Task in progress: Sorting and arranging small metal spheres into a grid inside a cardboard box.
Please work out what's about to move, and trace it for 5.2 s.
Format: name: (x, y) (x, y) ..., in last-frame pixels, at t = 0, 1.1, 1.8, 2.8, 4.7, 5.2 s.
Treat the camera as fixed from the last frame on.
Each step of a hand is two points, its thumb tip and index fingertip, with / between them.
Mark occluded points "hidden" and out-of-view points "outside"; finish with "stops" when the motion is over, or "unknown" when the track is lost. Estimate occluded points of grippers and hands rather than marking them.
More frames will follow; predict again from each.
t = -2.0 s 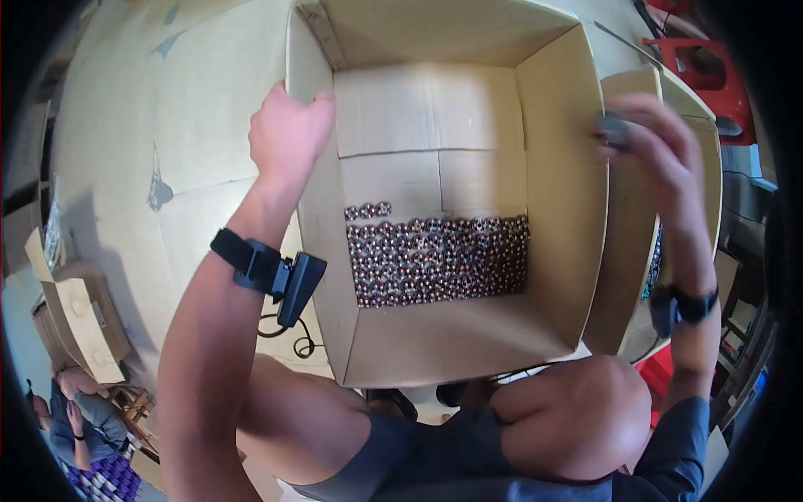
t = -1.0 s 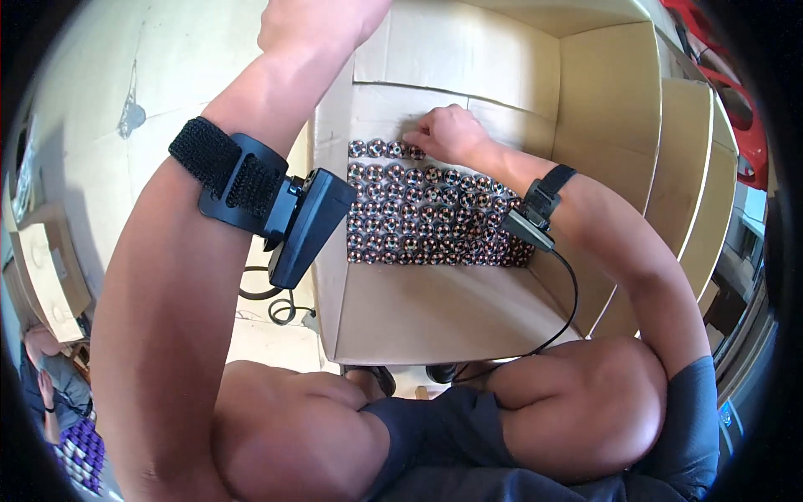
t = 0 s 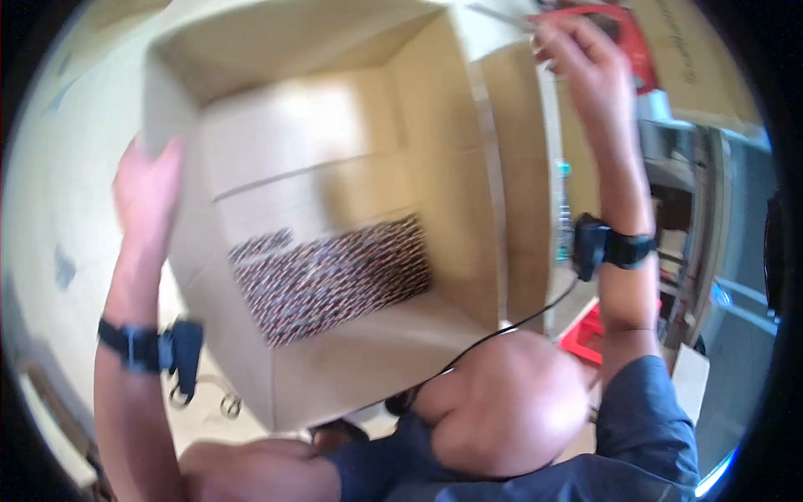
metal ball cluster piece with green base: hidden (583, 79) (305, 222) (297, 231) stops
metal ball cluster piece with green base: hidden hidden hidden hidden (330, 222) (314, 216)
right hand: (544, 35)/(539, 30) (597, 84)/(580, 75) (302, 212)/(303, 209) (559, 132)/(559, 131) (323, 219)/(329, 214) (306, 205)/(317, 196)

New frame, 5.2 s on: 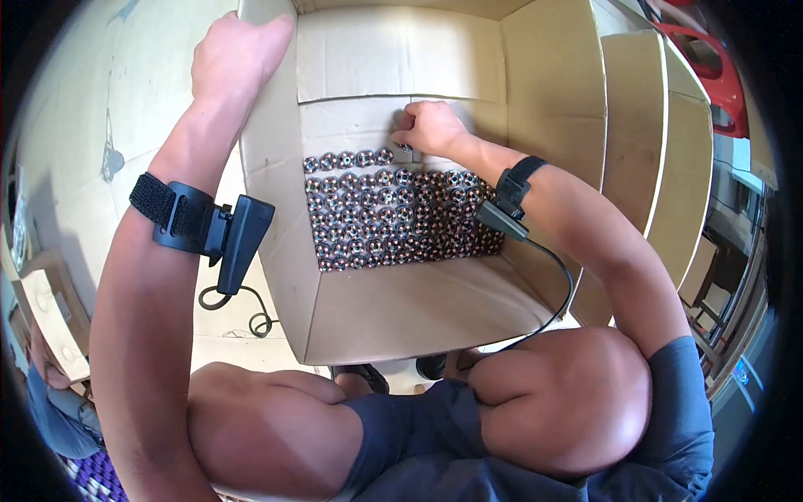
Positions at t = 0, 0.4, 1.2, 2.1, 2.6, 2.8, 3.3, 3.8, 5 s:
metal ball cluster piece with green base: hidden hidden (638, 171) (356, 83) (371, 74) (429, 143) (421, 156) stops
left hand: (280, 27)/(248, 33) (276, 19)/(247, 27) (260, 37)/(242, 30) (283, 27)/(255, 32) (283, 28)/(254, 35) (279, 30)/(249, 37) (280, 28)/(250, 37) (251, 39)/(234, 36) (283, 22)/(251, 29)
right hand: (396, 136)/(408, 131) (394, 129)/(406, 129) (626, 174)/(635, 168) (404, 114)/(403, 89) (364, 81)/(371, 69) (419, 137)/(436, 139) (408, 136)/(428, 140) (680, 71)/(675, 75) (456, 138)/(467, 143)

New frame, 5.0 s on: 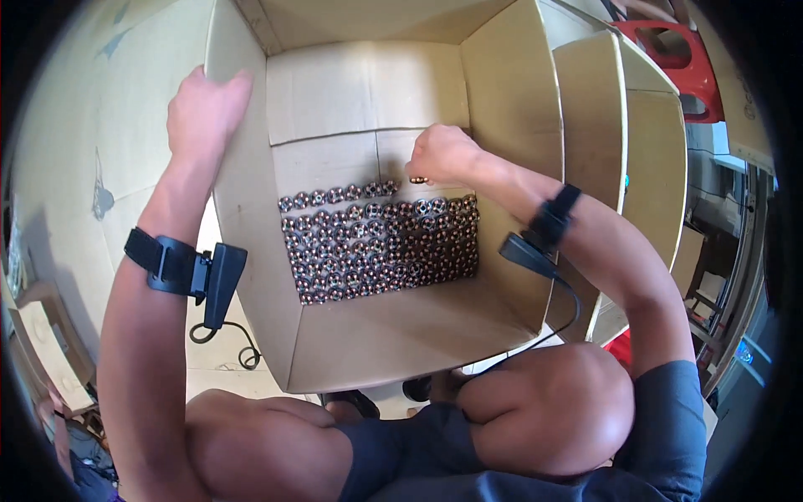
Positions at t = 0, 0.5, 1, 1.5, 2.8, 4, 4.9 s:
metal ball cluster piece with green base: hidden hidden hidden hidden (425, 154) (423, 183) (423, 183)
left hand: (241, 76)/(216, 82) (235, 76)/(211, 79) (233, 78)/(208, 84) (211, 95)/(194, 87) (230, 87)/(210, 89) (226, 90)/(211, 85) (226, 88)/(208, 91)
right hand: (415, 170)/(427, 173) (411, 167)/(420, 168) (396, 161)/(410, 166) (481, 53)/(476, 59) (421, 171)/(431, 157) (637, 104)/(635, 110) (605, 144)/(610, 149)

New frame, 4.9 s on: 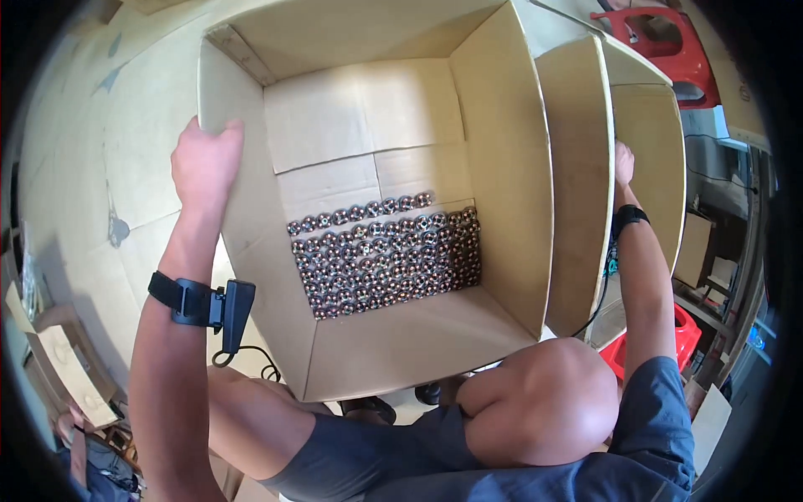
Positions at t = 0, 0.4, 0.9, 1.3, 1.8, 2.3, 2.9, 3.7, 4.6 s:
metal ball cluster piece with green base: hidden hidden (617, 127) (458, 144) (441, 185) (443, 196) stops
metal ball cluster piece with green base: hidden hidden hidden hidden hidden hidden hidden (633, 146) (468, 193)
right hand: (605, 144)/(610, 149) (600, 154)/(600, 149) (616, 132)/(629, 129) (460, 146)/(455, 141) (436, 176)/(439, 170) (438, 180)/(441, 181) (570, 64)/(561, 70) (633, 142)/(639, 143) (459, 175)/(457, 173)

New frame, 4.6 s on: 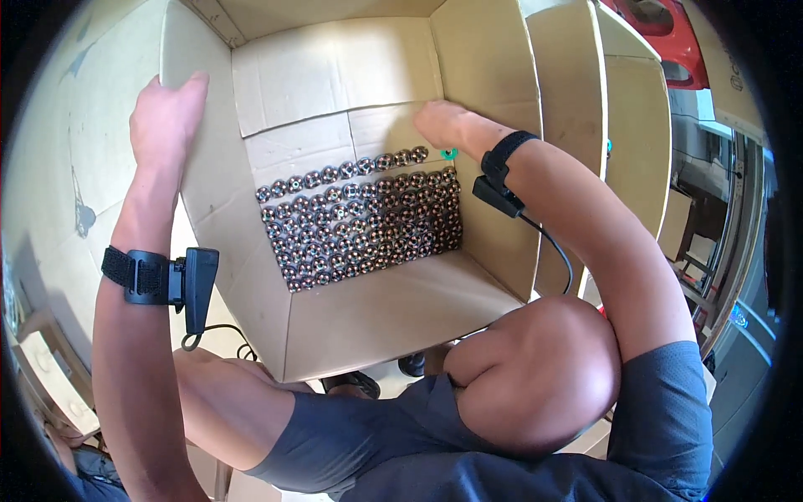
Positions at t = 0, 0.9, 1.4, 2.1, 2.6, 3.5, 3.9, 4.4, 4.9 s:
metal ball cluster piece with green base: hidden hidden hidden hidden (574, 109) (447, 112) (451, 132) (453, 146) (454, 149)
left hand: (199, 74)/(178, 84) (200, 73)/(179, 82) (200, 71)/(177, 82) (194, 83)/(178, 80) (184, 90)/(167, 90) (198, 81)/(177, 86) (203, 69)/(183, 80) (206, 65)/(183, 80) (212, 62)/(182, 76)
right hand: (438, 134)/(435, 132) (441, 146)/(441, 143) (428, 140)/(431, 136) (603, 106)/(611, 112) (565, 114)/(573, 111) (457, 118)/(448, 93) (450, 142)/(436, 131) (459, 140)/(449, 134) (458, 142)/(454, 135)

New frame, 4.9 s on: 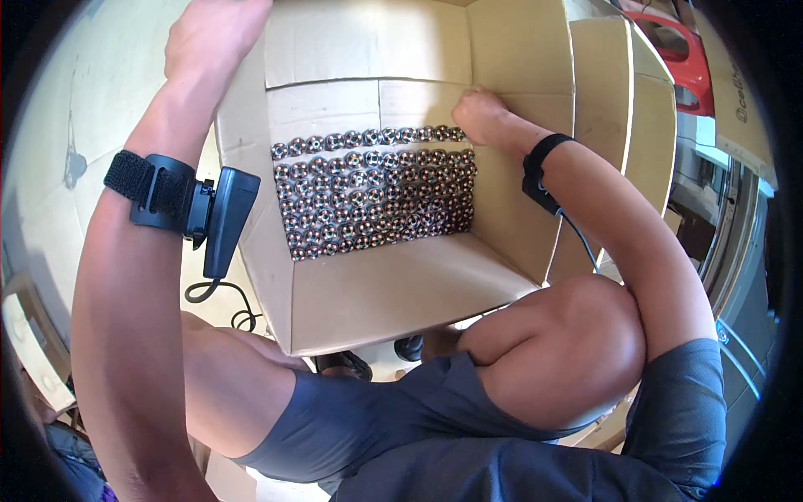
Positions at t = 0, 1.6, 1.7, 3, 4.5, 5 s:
metal ball cluster piece with green base: (469, 134) hidden hidden (407, 104) hidden hidden
small wooden stool: hidden (425, 412) (419, 412) (356, 410) (440, 449) hidden
red plastic stool: (669, 306) (669, 306) (669, 306) (669, 306) (669, 306) outside
left hand: outside/(216, 14) (645, 304)/(632, 276) (639, 277)/(619, 244) (161, 447)/(151, 435) (254, 451)/(250, 442) (243, 461)/(259, 443)
right hand: (474, 128)/(470, 121) (469, 411)/(463, 407) (457, 417)/(452, 411) outside (534, 417)/(545, 415) (449, 438)/(446, 422)

